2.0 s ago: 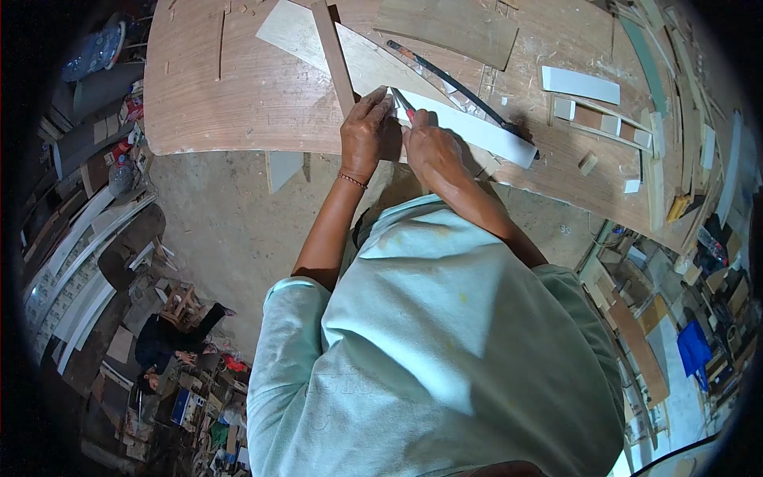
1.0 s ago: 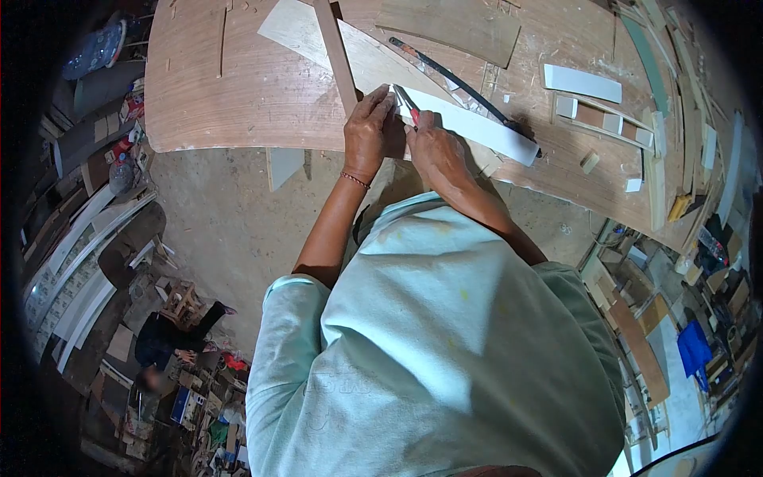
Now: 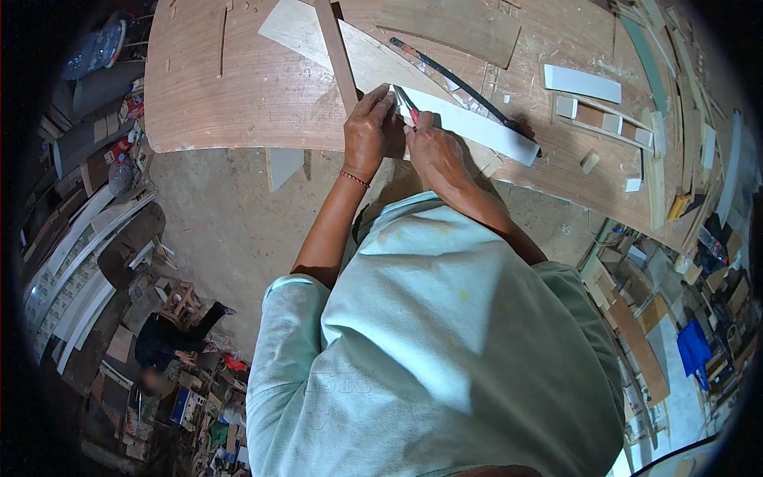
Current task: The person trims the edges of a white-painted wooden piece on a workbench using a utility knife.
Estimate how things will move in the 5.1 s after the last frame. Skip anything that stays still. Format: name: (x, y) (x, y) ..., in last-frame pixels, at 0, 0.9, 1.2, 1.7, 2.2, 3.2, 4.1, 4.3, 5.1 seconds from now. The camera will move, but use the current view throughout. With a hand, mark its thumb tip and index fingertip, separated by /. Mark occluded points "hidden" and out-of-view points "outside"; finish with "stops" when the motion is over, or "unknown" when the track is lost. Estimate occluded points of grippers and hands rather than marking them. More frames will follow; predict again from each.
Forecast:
red utility knife: (415, 114) (412, 114) (412, 114) (465, 94) (455, 106) (288, 97) (310, 75) (330, 92) (474, 127)
small white wooden piece: (393, 97) (393, 97) (394, 94) (444, 76) (439, 77) (445, 71) stops
thin wooden stick: (222, 42) (222, 42) (222, 42) (222, 42) (222, 42) (219, 42) (293, 79) (310, 91) (410, 119)
left hand: (389, 115)/(392, 95) (389, 112)/(392, 94) (393, 115)/(392, 97) (437, 86)/(435, 73) (429, 101)/(425, 88) (225, 68)/(210, 66) (283, 111)/(286, 105) (295, 100)/(298, 89) (400, 116)/(406, 109)
right hand: (408, 129)/(423, 128) (405, 128)/(420, 128) (406, 129)/(423, 126) (448, 102)/(467, 102) (438, 111)/(455, 105) (269, 98)/(290, 97) (287, 89)/(298, 69) (312, 105)/(315, 90) (450, 137)/(444, 114)

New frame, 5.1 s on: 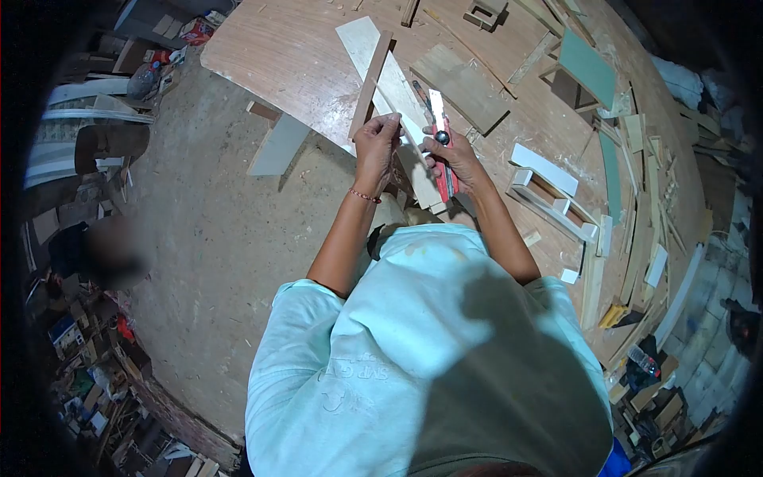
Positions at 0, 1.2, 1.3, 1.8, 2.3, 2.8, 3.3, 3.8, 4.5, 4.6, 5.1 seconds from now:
red utility knife: (444, 145) (438, 139) (437, 140) (429, 139) (421, 137) stops
thin wooden stick: (401, 124) (387, 133) (392, 131) (397, 135) (396, 140) stops
left hand: (396, 116)/(401, 117) (390, 137)/(380, 122) (392, 136)/(386, 118) (399, 138)/(393, 123) (389, 136)/(392, 122) (388, 133)/(394, 116) (394, 136)/(396, 115) stops
right hand: (424, 141)/(426, 133) (420, 142)/(430, 141) (419, 144)/(430, 142) (412, 147)/(429, 145) (414, 142)/(425, 143) (411, 140)/(423, 139) (410, 140)/(427, 132) (409, 146)/(422, 129) stops

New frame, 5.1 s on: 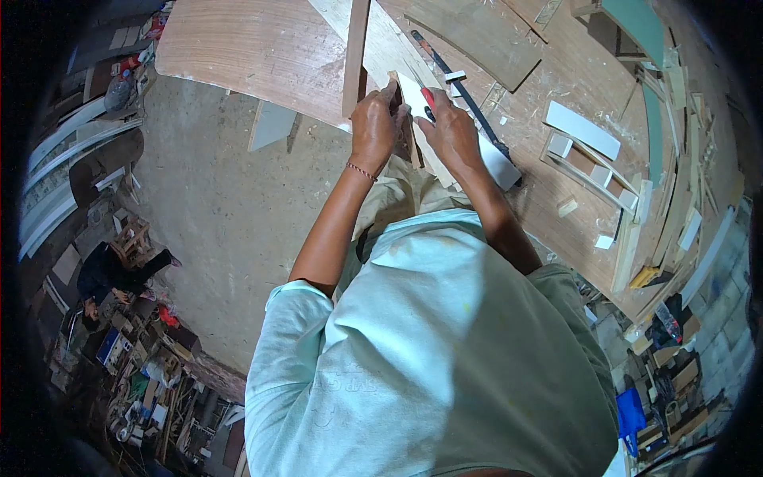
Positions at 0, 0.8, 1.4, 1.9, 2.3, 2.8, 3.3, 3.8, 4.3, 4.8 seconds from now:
left hand: (402, 109)/(395, 86) (404, 108)/(394, 84) (403, 108)/(394, 84) (397, 105)/(393, 85) (396, 102)/(395, 81) (398, 102)/(395, 76) (397, 104)/(395, 81) (390, 100)/(392, 88) stops
right hand: (420, 118)/(432, 92) (420, 120)/(432, 92) (420, 119)/(433, 92) (419, 119)/(432, 92) (418, 119)/(432, 93) (419, 119)/(432, 93) (418, 119)/(432, 94) (419, 118)/(434, 95) (419, 112)/(438, 109) (407, 115)/(428, 115)

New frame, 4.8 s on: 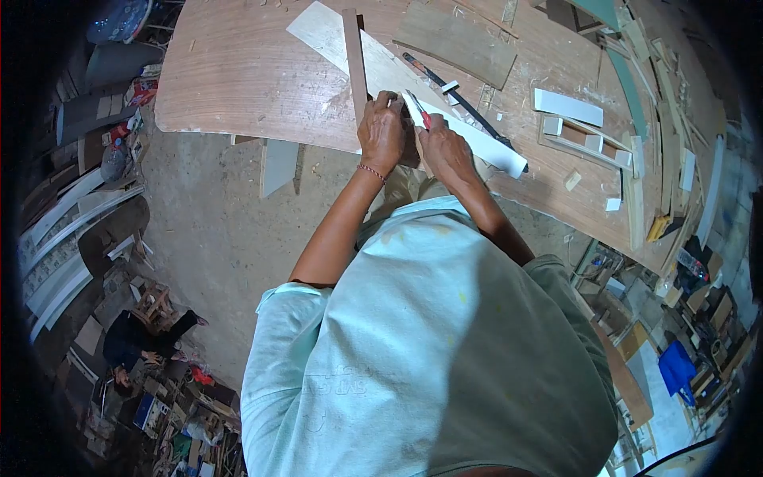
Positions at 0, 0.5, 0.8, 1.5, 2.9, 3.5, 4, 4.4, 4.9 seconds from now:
right hand: (418, 130)/(435, 126) (415, 130)/(431, 129) (414, 131)/(430, 130) (412, 128)/(427, 129) (419, 143)/(434, 142) (412, 127)/(427, 129) (408, 127)/(422, 126) (414, 136)/(429, 137) (413, 140)/(425, 141)

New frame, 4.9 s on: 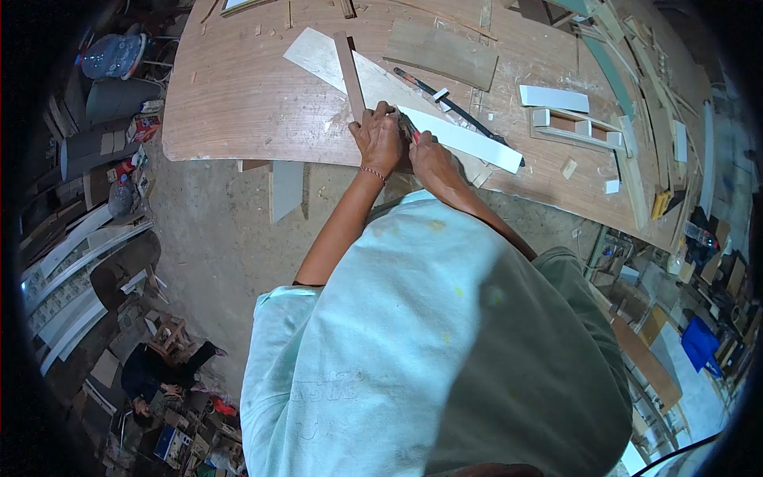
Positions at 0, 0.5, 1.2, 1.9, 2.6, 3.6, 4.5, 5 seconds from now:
red utility knife: (415, 136) (414, 136) (416, 129) (414, 134) (412, 127) (411, 130) (423, 139) (448, 126)
thin wooden stick: (404, 141) (404, 138) (404, 139) (403, 139) (401, 137) (403, 139) (409, 144) (419, 143)
left hand: (397, 128)/(397, 123) (395, 127)/(397, 118) (396, 131)/(394, 117) (395, 127)/(396, 122) (397, 129)/(397, 122) (396, 130)/(396, 124) (395, 130)/(397, 118) (414, 130)/(392, 114)
right hand: (413, 147)/(424, 147) (412, 144)/(425, 145) (411, 136)/(423, 136) (411, 137)/(424, 138) (408, 137)/(422, 135) (408, 137)/(421, 138) (421, 149)/(434, 147) (448, 149)/(460, 124)

